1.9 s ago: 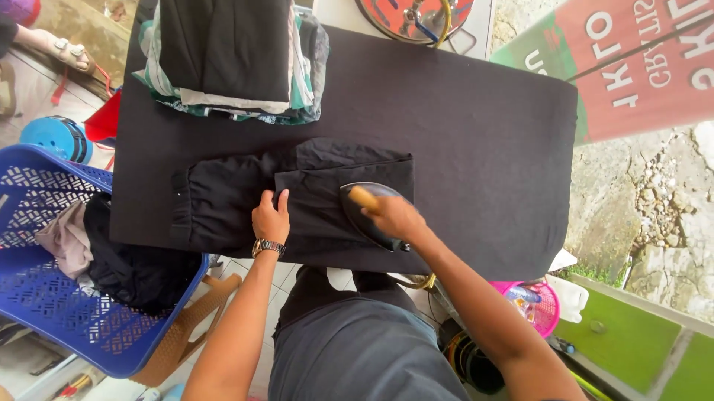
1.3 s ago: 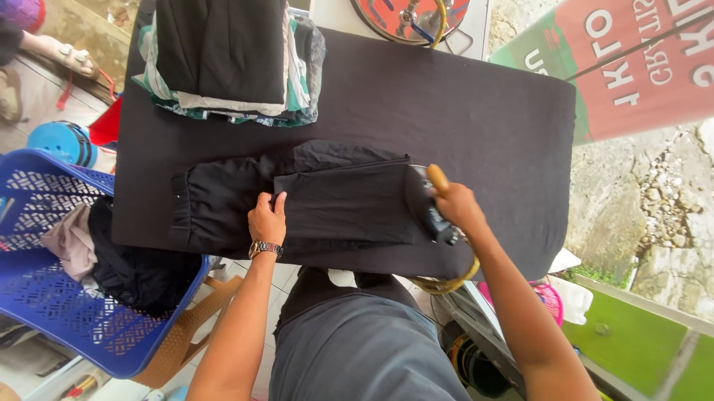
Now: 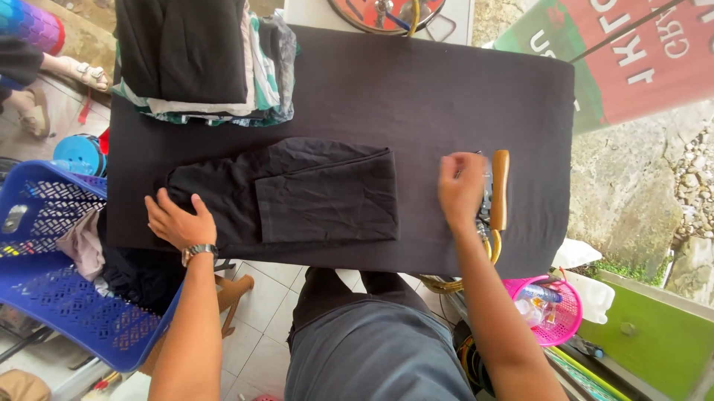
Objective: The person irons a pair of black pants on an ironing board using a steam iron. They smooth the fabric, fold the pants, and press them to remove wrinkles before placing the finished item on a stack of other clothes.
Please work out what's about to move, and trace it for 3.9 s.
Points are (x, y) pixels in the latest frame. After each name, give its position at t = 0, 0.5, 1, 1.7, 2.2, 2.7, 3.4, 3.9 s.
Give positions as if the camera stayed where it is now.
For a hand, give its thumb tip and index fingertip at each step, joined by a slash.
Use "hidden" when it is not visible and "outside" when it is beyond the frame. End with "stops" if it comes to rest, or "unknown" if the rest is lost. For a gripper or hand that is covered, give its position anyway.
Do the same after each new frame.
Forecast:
black pants: (279, 195) (315, 188) (331, 180) (333, 184) (332, 188) (330, 182) stops
left hand: (195, 196)/(162, 190) (234, 183)/(197, 177) (339, 180)/(335, 150) (331, 181)/(331, 153) stops
right hand: (448, 158)/(452, 160) (431, 152)/(438, 153) (393, 178)/(409, 156) (399, 187)/(410, 163) stops

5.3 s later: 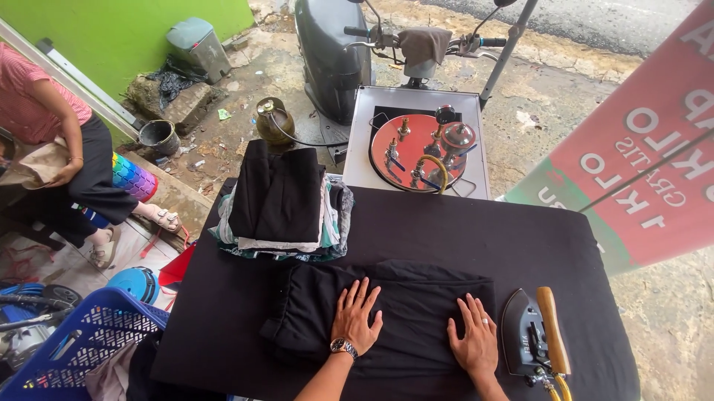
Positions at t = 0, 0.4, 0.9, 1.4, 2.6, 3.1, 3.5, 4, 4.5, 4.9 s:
steam iron with wooden handle: (531, 333) (531, 333) (531, 333) (531, 333) (531, 333) (531, 333) (528, 334) (466, 333) (434, 339) (412, 321)
left hand: (380, 312)/(380, 285) (380, 313)/(380, 287) (380, 313)/(380, 287) (380, 313)/(379, 287) (383, 306)/(365, 313) (373, 307)/(360, 304) (380, 314)/(362, 315) (386, 316)/(362, 312) (376, 316)/(363, 309) (376, 330)/(361, 304)
right hand: (450, 321)/(459, 298) (450, 321)/(459, 299) (451, 322)/(459, 298) (450, 322)/(459, 299) (447, 322)/(457, 298) (453, 327)/(458, 311) (531, 322)/(545, 337) (463, 325)/(474, 332) (425, 335)/(435, 336) (400, 314)/(413, 317)

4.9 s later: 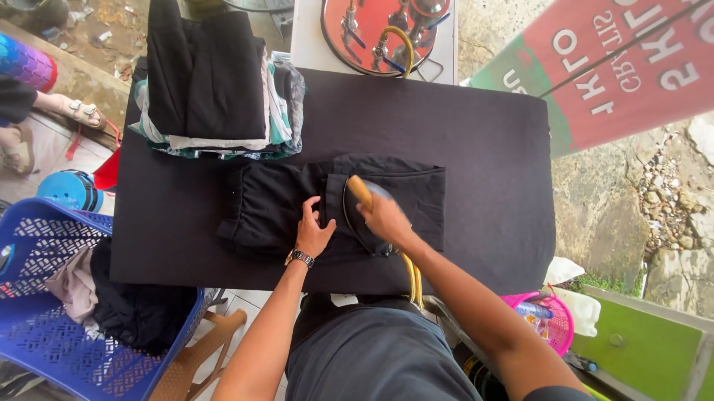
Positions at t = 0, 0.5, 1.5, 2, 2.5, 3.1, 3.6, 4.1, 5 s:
steam iron with wooden handle: (367, 213) (392, 215) (350, 211) (431, 223) (469, 221) (476, 221) stops
black pants: (334, 207) (333, 210) (334, 205) (333, 203) (325, 207) (351, 213) (336, 218) (333, 210) (366, 219)
left hand: (334, 222)/(318, 199) (329, 223)/(319, 199) (313, 221)/(307, 218) (336, 201)/(323, 200) (278, 204)/(274, 191) (392, 226)/(381, 200) (300, 191)/(301, 190) (297, 202)/(285, 205) (406, 171)/(402, 168)
right hand: (356, 207)/(369, 208) (384, 204)/(396, 209) (336, 200)/(347, 203) (432, 213)/(441, 219) (474, 203)/(500, 193) (429, 204)/(436, 205) (342, 230)/(342, 225) (366, 214)/(371, 222) (411, 235)/(418, 230)

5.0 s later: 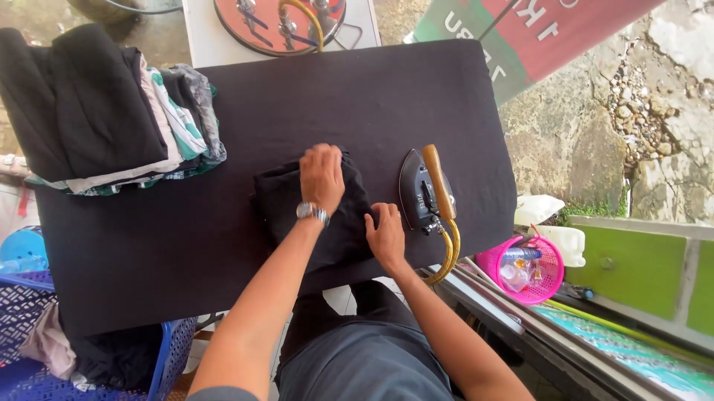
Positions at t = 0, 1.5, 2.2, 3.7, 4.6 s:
steam iron with wooden handle: (425, 189) (419, 184) (334, 214) (327, 200) (355, 214)
left hand: (340, 155)/(336, 153) (314, 224)/(304, 197) (277, 218)/(263, 231) (284, 238)/(275, 238) (268, 225)/(271, 233)
right hand: (367, 218)/(373, 211) (421, 177)/(436, 184) (327, 203)/(341, 206) (317, 194)/(333, 194) (350, 212)/(367, 212)

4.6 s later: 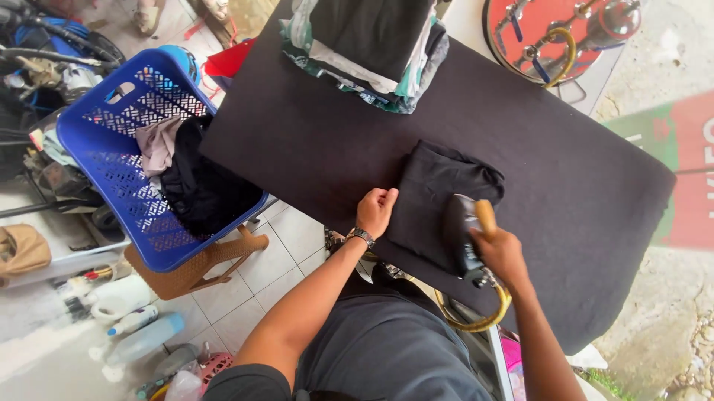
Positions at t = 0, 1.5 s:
steam iron with wooden handle: (470, 236) (528, 250)
left hand: (396, 190)/(387, 197) (447, 179)/(443, 175)
right hand: (469, 232)/(479, 242) (537, 240)/(548, 249)

